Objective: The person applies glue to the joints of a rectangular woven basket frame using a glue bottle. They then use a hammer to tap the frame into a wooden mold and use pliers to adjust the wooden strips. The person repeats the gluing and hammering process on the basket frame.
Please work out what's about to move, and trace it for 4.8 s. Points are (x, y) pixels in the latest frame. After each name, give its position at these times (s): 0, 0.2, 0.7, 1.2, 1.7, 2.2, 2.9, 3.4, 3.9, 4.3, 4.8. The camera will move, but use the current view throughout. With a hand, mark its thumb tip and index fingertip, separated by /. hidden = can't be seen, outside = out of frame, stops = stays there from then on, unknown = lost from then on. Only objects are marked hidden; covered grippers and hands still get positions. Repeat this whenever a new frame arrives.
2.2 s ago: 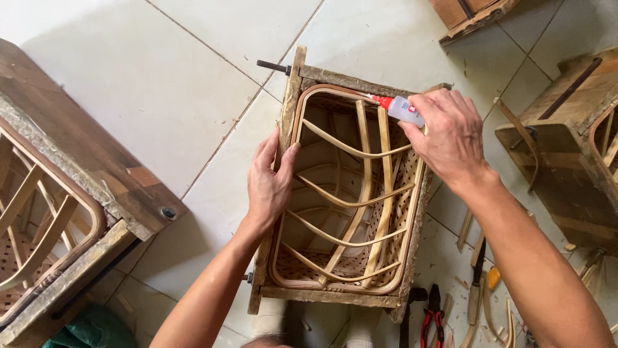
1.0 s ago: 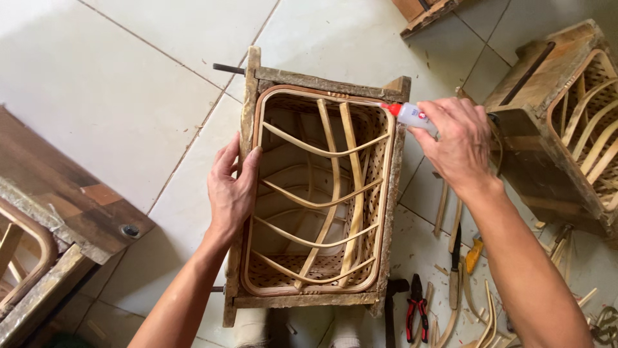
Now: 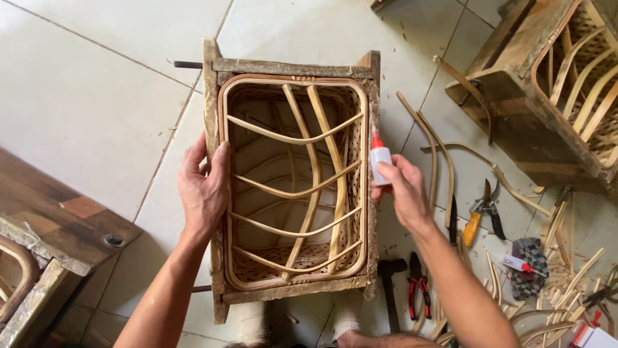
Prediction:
small white glue bottle with red nozzle: (380, 162) (376, 161) (378, 181) (376, 201) (376, 236) (379, 273) (386, 304) (396, 302) (387, 299) (366, 302) (349, 305)
left hand: (223, 147)/(211, 128) (222, 149)/(208, 128) (222, 150)/(210, 129) (224, 154)/(209, 133) (223, 157)/(210, 135) (223, 159)/(210, 139) (219, 171)/(212, 154) (253, 306)/(218, 269) (249, 303)/(215, 268) (249, 303)/(213, 270) (248, 303)/(210, 270)
right hand: (381, 166)/(376, 166) (381, 160)/(375, 164) (381, 182)/(376, 183) (381, 203)/(375, 206) (382, 237)/(373, 237) (383, 279)/(372, 276) (391, 305)/(379, 306) (397, 314)/(400, 288) (394, 310)/(392, 287) (374, 314)/(370, 291) (355, 314)/(353, 294)

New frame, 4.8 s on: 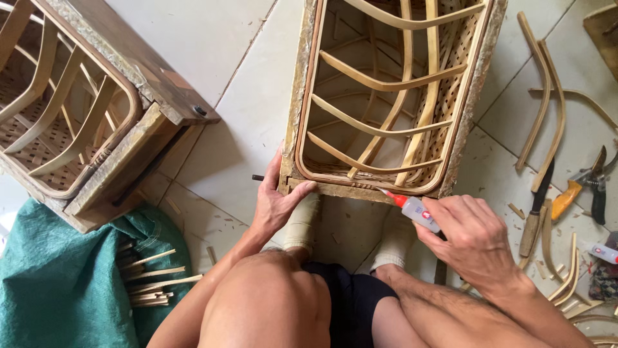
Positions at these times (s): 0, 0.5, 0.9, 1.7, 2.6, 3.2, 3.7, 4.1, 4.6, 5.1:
small white glue bottle with red nozzle: (418, 213) (398, 207) (388, 207) (368, 202) (332, 121) (304, 115) (309, 53) (308, 46) outside outside
left hand: (312, 185)/(283, 145) (314, 186)/(286, 143) (311, 186)/(284, 143) (310, 188)/(286, 147) (303, 176)/(286, 147) (303, 176)/(284, 148) (303, 172)/(282, 144) (303, 170)/(283, 140) (303, 168)/(284, 136) (305, 166)/(287, 134)
right hand: (421, 224)/(428, 202) (403, 217)/(406, 195) (388, 217)/(392, 195) (371, 213)/(375, 191) (352, 107)/(325, 97) (320, 105)/(299, 95) (327, 29)/(299, 31) (318, 26)/(299, 26) outside outside

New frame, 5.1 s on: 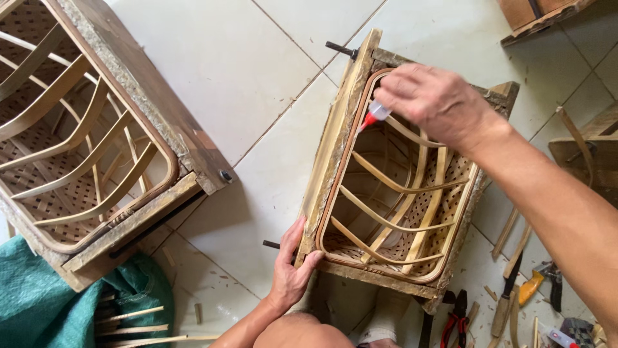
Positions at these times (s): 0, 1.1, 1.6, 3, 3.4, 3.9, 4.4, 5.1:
small white glue bottle with red nozzle: (380, 108) (402, 63) (418, 50) hidden (436, 85) (443, 86) (435, 80) (472, 95)
left hand: (319, 253)/(305, 220) (320, 253)/(304, 217) (318, 253)/(304, 218) (325, 247)/(309, 222) (290, 243)/(279, 214) (298, 237)/(287, 205) stops
right hand: (392, 90)/(382, 86) (418, 50)/(408, 45) (429, 40)/(428, 34) (317, 60)/(320, 39) (435, 96)/(443, 73) (442, 98)/(452, 75) (435, 89)/(444, 68) (469, 105)/(481, 89)

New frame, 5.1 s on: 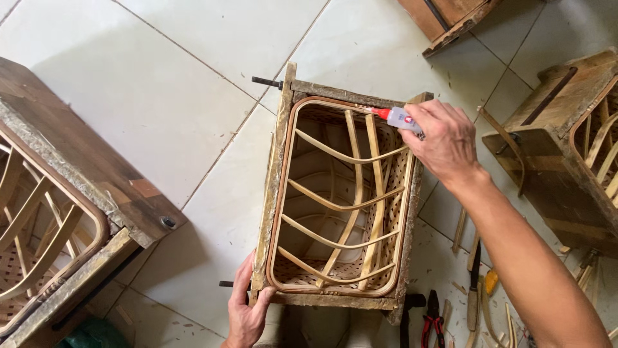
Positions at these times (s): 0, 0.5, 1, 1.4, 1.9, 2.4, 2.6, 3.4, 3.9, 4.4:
small white glue bottle with red nozzle: (403, 120) (415, 124) (448, 132) (443, 133) (426, 196) (417, 196) (418, 204) (411, 257) (408, 275) (405, 297)
right hand: (403, 129)/(408, 113) (418, 133)/(421, 115) (445, 141)/(454, 125) (444, 145)/(451, 127) (426, 196)/(415, 194) (422, 195)/(410, 199) (422, 208)/(411, 209) (415, 256)/(404, 260) (414, 279)/(402, 280) (410, 299)/(400, 303)

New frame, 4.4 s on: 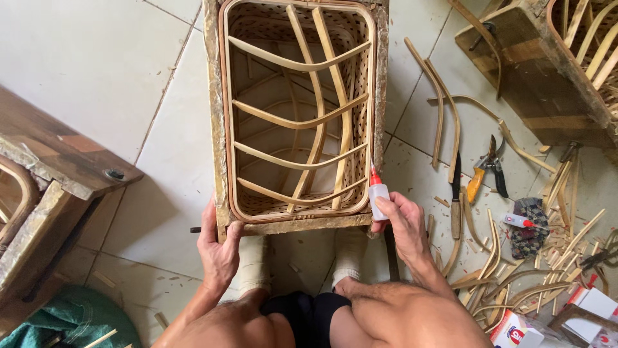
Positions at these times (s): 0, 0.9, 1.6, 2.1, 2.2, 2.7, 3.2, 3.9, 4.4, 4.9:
small white glue bottle with red nozzle: (380, 200) (397, 231) (396, 217) (376, 225) (373, 226) (371, 228) (356, 229) (316, 225) (303, 225) (292, 225)
left hand: (240, 221)/(217, 193) (259, 235)/(219, 195) (258, 234)/(216, 195) (257, 236)/(213, 197) (258, 236)/(213, 197) (258, 237)/(213, 199) (258, 237)/(213, 200) (252, 236)/(203, 202) stops
right hand: (383, 200)/(376, 207) (393, 244)/(403, 220) (403, 226)/(401, 204) (380, 235)/(380, 212) (377, 234)/(377, 213) (376, 236)/(374, 214) (360, 237)/(357, 215) (321, 231)/(317, 213) (306, 234)/(304, 214) (298, 233)/(295, 211)

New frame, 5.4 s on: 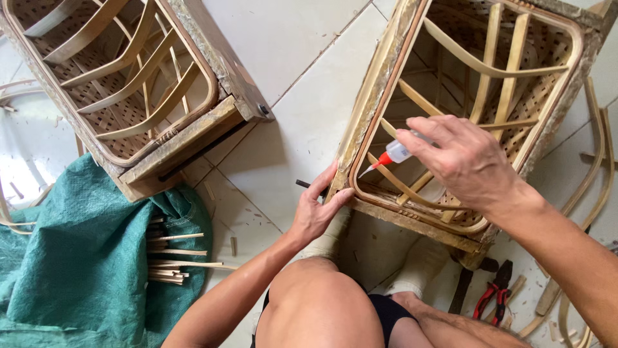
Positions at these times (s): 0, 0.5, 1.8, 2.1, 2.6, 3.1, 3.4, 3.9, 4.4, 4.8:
small white glue bottle with red nozzle: (402, 150) (383, 140) (405, 70) (424, 47) (430, 22) (450, 1) outside outside outside outside
left hand: (348, 193)/(337, 162) (351, 194)/(338, 164) (352, 192)/(338, 159) (351, 190)/(338, 157) (350, 191)/(337, 157) (345, 183)/(338, 156) (344, 183)/(339, 155) (344, 182)/(339, 155) (343, 181)/(340, 155) (339, 177)/(339, 154)
right hand: (421, 144)/(403, 129) (400, 131)/(382, 119) (419, 53)/(409, 43) (449, 30)/(429, 24) (449, 1)/outside outside outside outside (560, 2)/outside (554, 18)/outside

